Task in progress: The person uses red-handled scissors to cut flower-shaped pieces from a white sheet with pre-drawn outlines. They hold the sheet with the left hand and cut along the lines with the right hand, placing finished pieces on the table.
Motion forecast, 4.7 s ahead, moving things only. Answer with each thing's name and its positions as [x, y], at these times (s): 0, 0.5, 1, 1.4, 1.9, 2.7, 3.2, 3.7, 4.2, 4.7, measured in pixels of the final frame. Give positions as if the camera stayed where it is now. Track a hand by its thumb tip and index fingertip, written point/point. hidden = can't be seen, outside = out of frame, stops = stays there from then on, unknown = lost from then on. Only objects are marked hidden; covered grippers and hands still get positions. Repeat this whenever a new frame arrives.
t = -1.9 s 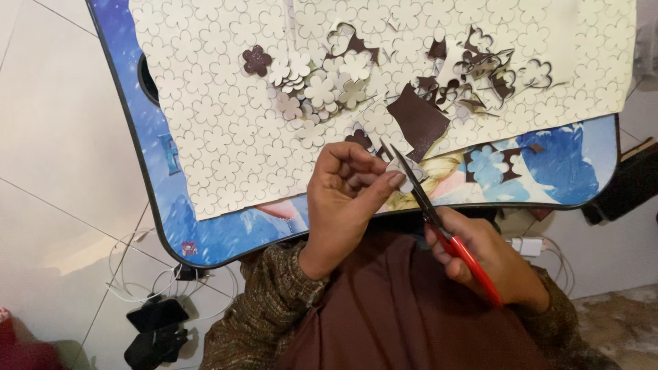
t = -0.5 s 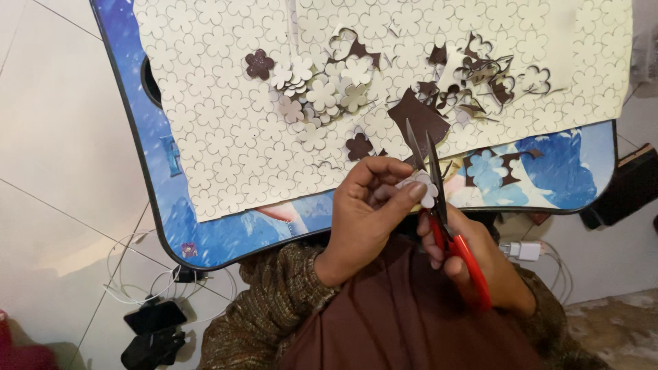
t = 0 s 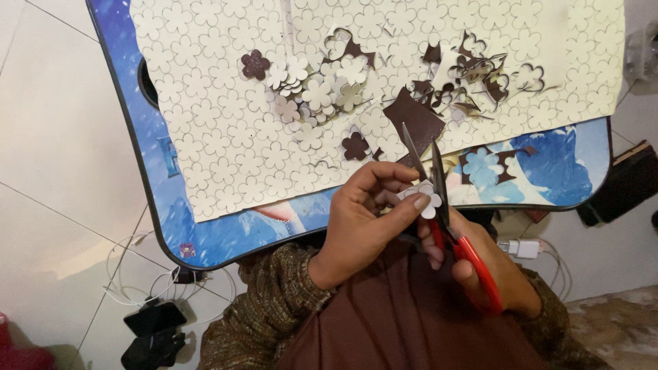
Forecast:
red-handled scissors: [448, 224] [460, 168] [486, 172] [530, 187] [507, 198] [500, 204] [499, 201] [500, 194] [493, 199] [514, 198]
small white flower cutout: [423, 198] [432, 141] [450, 136] [495, 138] [472, 163] [471, 159] [471, 155] [478, 158] [470, 158] [492, 173]
left hand: [421, 195]/[414, 169] [426, 140]/[417, 115] [442, 132]/[431, 105] [492, 145]/[469, 107] [475, 172]/[457, 131] [460, 163]/[437, 124] [458, 159]/[438, 124] [482, 169]/[469, 156] [475, 171]/[464, 157] [486, 177]/[477, 154]
right hand: [468, 255]/[417, 217] [488, 191]/[443, 191] [513, 196]/[476, 198] [565, 219]/[512, 212] [540, 232]/[481, 213] [529, 240]/[497, 229] [525, 238]/[498, 226] [540, 231]/[469, 211] [524, 242]/[464, 218] [559, 238]/[469, 180]

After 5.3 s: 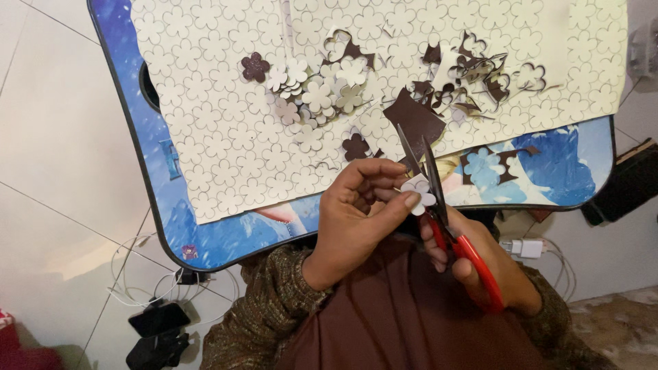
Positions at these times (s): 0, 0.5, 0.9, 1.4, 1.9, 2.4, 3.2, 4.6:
red-handled scissors: [444, 222] [444, 229] [446, 229] [430, 237] [434, 237] [438, 236] [445, 234] [438, 221]
small white flower cutout: [418, 193] [414, 198] [413, 192] [402, 206] [401, 198] [400, 193] [407, 187] [420, 191]
left hand: [409, 199]/[400, 171] [401, 200]/[393, 173] [403, 194]/[382, 158] [400, 214]/[386, 174] [395, 206]/[379, 166] [391, 195]/[370, 155] [398, 193]/[380, 157] [411, 196]/[402, 171]
right hand: [471, 264]/[417, 223] [467, 264]/[433, 249] [464, 272]/[439, 249] [441, 277]/[412, 242] [448, 274]/[425, 251] [453, 282]/[439, 258] [461, 276]/[440, 252] [456, 268]/[416, 234]

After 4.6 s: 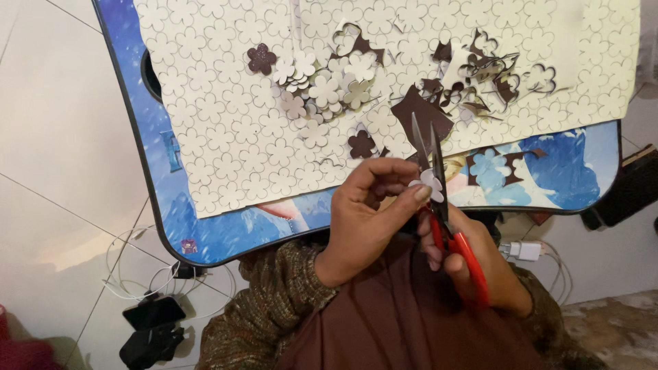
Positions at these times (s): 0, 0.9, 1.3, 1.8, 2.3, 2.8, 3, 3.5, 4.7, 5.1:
red-handled scissors: [443, 216] [445, 223] [449, 223] [457, 219] [465, 206] [457, 206] [450, 210] [451, 202] [461, 212] [457, 210]
small white flower cutout: [428, 187] [421, 200] [419, 195] [407, 178] hidden hidden hidden [364, 137] stops
white strip with flower outlines: hidden hidden hidden hidden hidden [413, 114] [408, 111] [447, 147] [452, 174] [446, 172]
left hand: [420, 191]/[411, 169] [412, 200]/[409, 178] [408, 194]/[403, 169] [395, 170]/[387, 147] [421, 152]/[415, 121] [383, 121]/[374, 107] [377, 121]/[365, 118] [416, 159]/[419, 140] [436, 186]/[418, 141] [431, 183]/[409, 135]
right hand: [461, 258]/[421, 228] [463, 254]/[430, 238] [469, 254]/[439, 241] [472, 256]/[452, 242] [474, 243]/[452, 227] [464, 246]/[444, 222] [457, 248]/[439, 221] [462, 237]/[436, 215] [477, 249]/[438, 213] [475, 249]/[435, 218]

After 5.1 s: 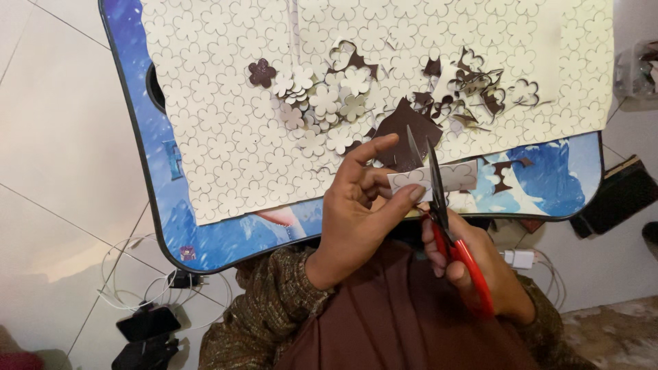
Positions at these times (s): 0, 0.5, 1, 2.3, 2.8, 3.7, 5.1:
white strip with flower outlines: [432, 181] [424, 187] [424, 178] [404, 182] [417, 188] [426, 190] [426, 203]
left hand: [415, 192]/[393, 139] [402, 191]/[378, 135] [405, 184]/[378, 131] [397, 186]/[375, 129] [407, 188]/[383, 135] [421, 200]/[412, 185] [425, 204]/[425, 184]
right hand: [461, 267]/[421, 231] [458, 264]/[428, 244] [453, 259]/[426, 238] [449, 267]/[433, 245] [462, 260]/[415, 230] [453, 266]/[410, 221] [468, 271]/[422, 203]

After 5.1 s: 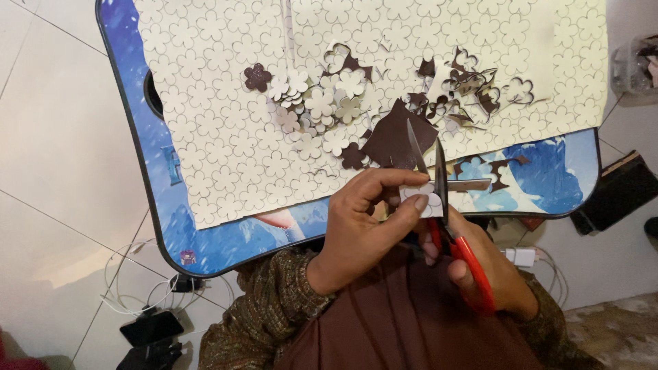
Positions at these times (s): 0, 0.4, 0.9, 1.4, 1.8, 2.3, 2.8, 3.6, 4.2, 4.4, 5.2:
white strip with flower outlines: [423, 199] [416, 196] [404, 193] [392, 184] [386, 170] [410, 181] [418, 190] stops
left hand: [421, 201]/[421, 180] [413, 198]/[407, 164] [400, 193]/[391, 156] [389, 184]/[379, 149] [382, 173]/[382, 152] [406, 195]/[404, 168] [411, 201]/[414, 176] [412, 199]/[415, 175] [410, 198]/[409, 172] [409, 197]/[408, 171] [403, 186]/[398, 159]
right hand: [465, 266]/[420, 200] [465, 265]/[418, 228] [461, 265]/[428, 245] [451, 267]/[433, 252] [452, 255]/[427, 235] [456, 272]/[421, 226] [466, 273]/[426, 231] [468, 272]/[430, 238] [462, 272]/[429, 236] [465, 274]/[433, 239] [453, 275]/[440, 248]

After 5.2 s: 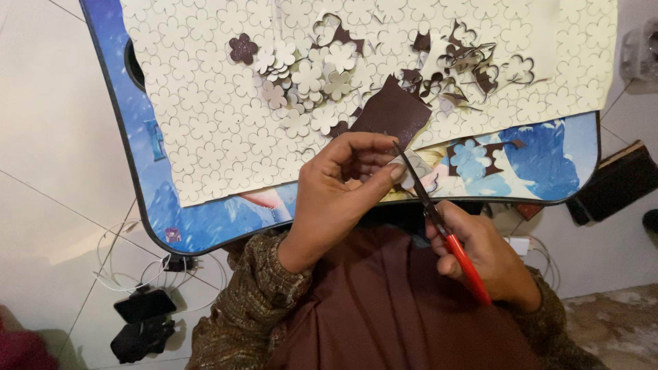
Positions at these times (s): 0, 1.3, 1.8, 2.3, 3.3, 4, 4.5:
red-handled scissors: [437, 221] [441, 203] [439, 209] stops
white strip with flower outlines: [409, 172] [423, 173] [418, 181] [418, 184] [406, 174] [404, 163] [407, 171]
left hand: [396, 171]/[392, 142] [422, 188]/[414, 179] [416, 186]/[413, 164] [417, 188]/[414, 165] [401, 174]/[397, 149] [406, 174]/[388, 132] [408, 182]/[394, 133]
right hand: [443, 263]/[433, 237] [447, 252]/[412, 203] [460, 257]/[413, 194] [461, 258]/[413, 200] [456, 254]/[423, 231] [446, 251]/[422, 223] [460, 253]/[421, 222]

